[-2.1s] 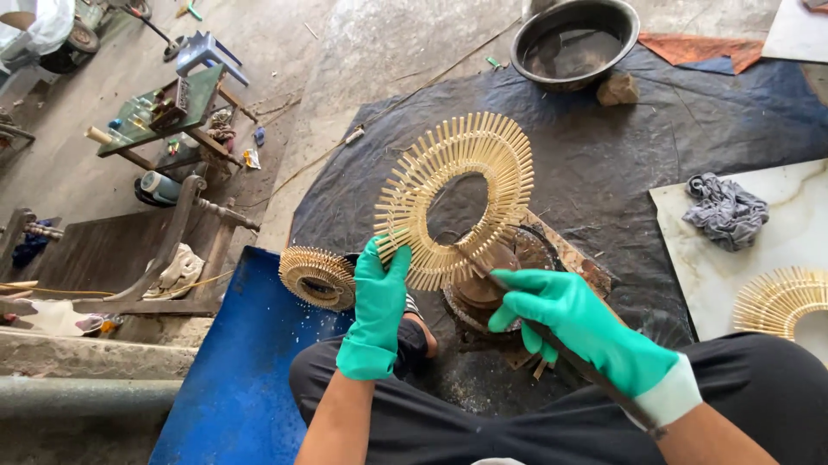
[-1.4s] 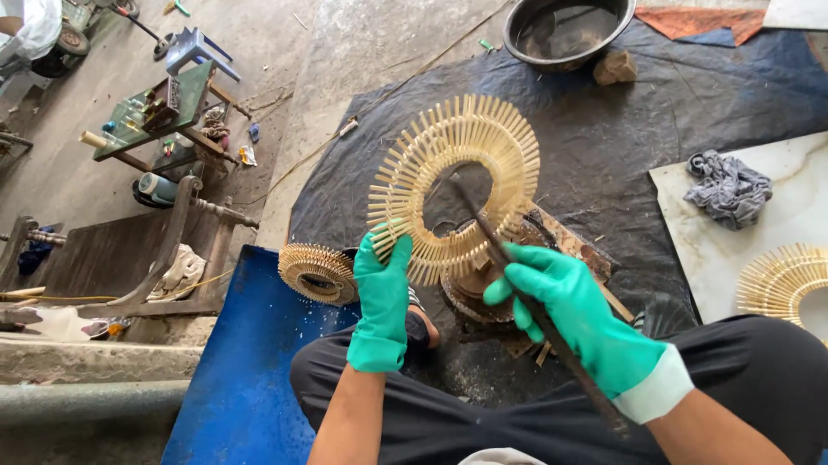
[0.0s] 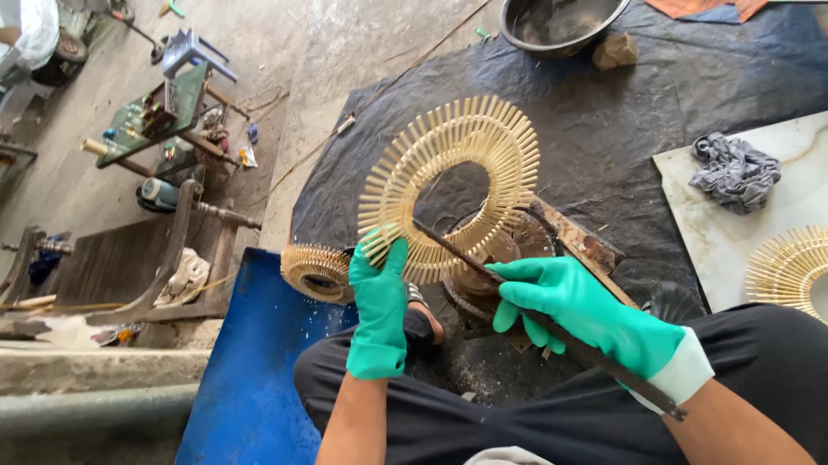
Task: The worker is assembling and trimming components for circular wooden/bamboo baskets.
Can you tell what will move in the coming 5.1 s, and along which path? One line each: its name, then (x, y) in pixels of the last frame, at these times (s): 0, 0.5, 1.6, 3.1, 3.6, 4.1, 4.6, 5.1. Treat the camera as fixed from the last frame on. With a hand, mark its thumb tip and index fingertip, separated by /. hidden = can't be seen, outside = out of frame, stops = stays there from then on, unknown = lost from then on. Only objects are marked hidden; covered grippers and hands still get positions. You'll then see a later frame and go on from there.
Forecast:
long dark metal blade: (549, 320) (542, 318) (544, 313) (533, 308) (547, 325) (554, 337) (547, 319) (553, 329)
left hand: (401, 241)/(386, 226) (414, 253)/(398, 230) (406, 250)/(392, 234) (397, 250)/(387, 237) (397, 256)/(382, 238) (395, 253)/(382, 240) (407, 258)/(393, 239) (398, 255)/(384, 239)

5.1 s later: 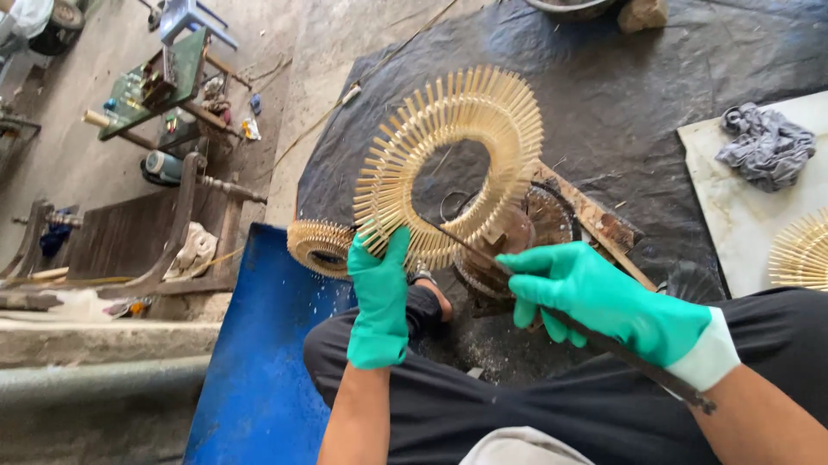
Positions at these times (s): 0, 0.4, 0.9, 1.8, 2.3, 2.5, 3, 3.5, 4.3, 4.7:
woven bamboo spoked ring: (449, 171) (444, 177) (504, 256) (502, 243) (496, 236) (498, 233) (496, 234) (497, 230) stops
long dark metal blade: (567, 316) (591, 298) (614, 227) (588, 211) (580, 212) (572, 206) (567, 207) (666, 181) (611, 291) (634, 302)
round wooden turntable with square peg: (495, 240) (495, 240) (495, 240) (495, 240) (510, 237) (512, 237) (496, 235) (502, 233) (512, 234) (514, 236)
left hand: (405, 235)/(390, 219) (402, 242)/(389, 227) (479, 325)/(479, 290) (452, 266)/(443, 258) (516, 262)/(503, 213) (517, 263)/(507, 215) (516, 258)/(513, 208) (504, 259)/(479, 207) (501, 249)/(502, 210) (497, 244)/(510, 217)
right hand: (515, 274)/(502, 258) (543, 256)/(524, 240) (584, 232)/(588, 237) (565, 219)/(569, 217) (546, 214)/(565, 210) (537, 218)/(564, 207) (543, 224)/(571, 210) (657, 158)/(654, 132) (545, 269)/(540, 256) (568, 279)/(567, 270)

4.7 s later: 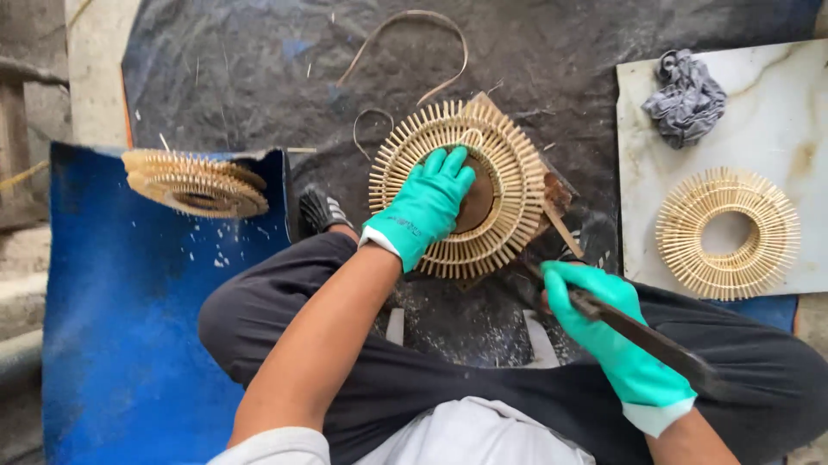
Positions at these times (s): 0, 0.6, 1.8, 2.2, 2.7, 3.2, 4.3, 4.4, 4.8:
long dark metal blade: (621, 323) (635, 351) (617, 348) (595, 323) (585, 336) (585, 337) (567, 350) (574, 349) (579, 350)
left hand: (450, 207)/(469, 178) (448, 204)/(477, 180) (470, 237)/(465, 180) (465, 236)/(462, 183) (476, 237)/(466, 184) (479, 244)/(473, 190) (486, 218)/(455, 181) (487, 212)/(452, 177) (486, 219)/(452, 182)
right hand: (550, 284)/(547, 271) (546, 291)/(541, 268) (605, 307)/(595, 271) (597, 287)/(580, 268) (584, 299)/(576, 276) (577, 298)/(561, 275) (551, 311)/(538, 284) (569, 311)/(553, 293) (572, 310)/(554, 290)

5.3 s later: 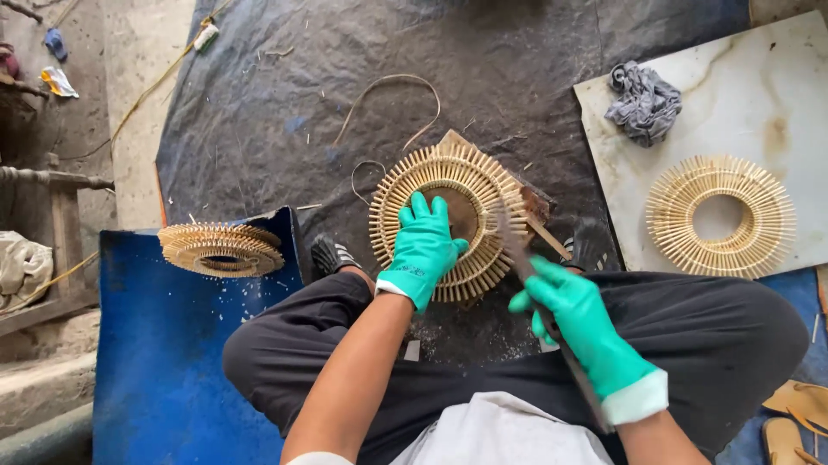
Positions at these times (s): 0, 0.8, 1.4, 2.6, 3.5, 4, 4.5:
woven bamboo spoked ring: (448, 222) (444, 230) (445, 235) (444, 234) (435, 238) stops
long dark metal blade: (554, 320) (575, 338) (558, 331) (545, 316) (556, 325) (545, 326) (557, 323)
round wooden turntable with square peg: (454, 217) (452, 224) (454, 230) (454, 229) (443, 231) stops
left hand: (462, 247)/(435, 199) (453, 256)/(441, 206) (463, 254)/(440, 206) (458, 262)/(432, 212) (452, 263)/(431, 211) (444, 269)/(436, 214) (439, 267)/(437, 216)
right hand: (532, 281)/(523, 262) (560, 300)/(543, 293) (542, 291)/(532, 273) (532, 284)/(529, 262) (543, 287)/(534, 270) (524, 290)/(516, 268) (539, 288)/(530, 269)

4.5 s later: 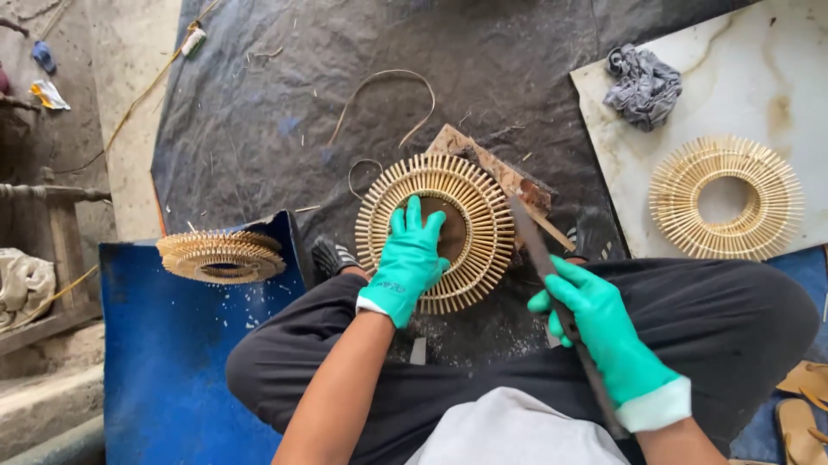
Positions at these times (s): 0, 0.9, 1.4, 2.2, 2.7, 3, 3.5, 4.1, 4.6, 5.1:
long dark metal blade: (567, 316) (558, 310) (558, 317) (539, 312) (532, 179) (483, 151) stops
round wooden turntable with square peg: (445, 229) (440, 224) (437, 223) (437, 216) (426, 227) (426, 227) (429, 232) (425, 224) (436, 234) (436, 238)
left hand: (444, 264)/(440, 212) (452, 260)/(417, 207) (437, 261)/(423, 207) (450, 251)/(422, 199) (372, 243)/(363, 228) (376, 233)/(365, 218) (397, 205)/(393, 203) (387, 220)/(379, 221) (400, 222)/(402, 199) (399, 221)/(403, 205)
right hand: (547, 282)/(537, 262) (543, 281)/(537, 262) (545, 283)/(534, 268) (521, 271)/(517, 251) (532, 210)/(540, 174) (515, 178)/(516, 160) (408, 198)/(434, 192) (427, 152)/(433, 146) (433, 196)/(461, 195) (437, 191)/(458, 188)

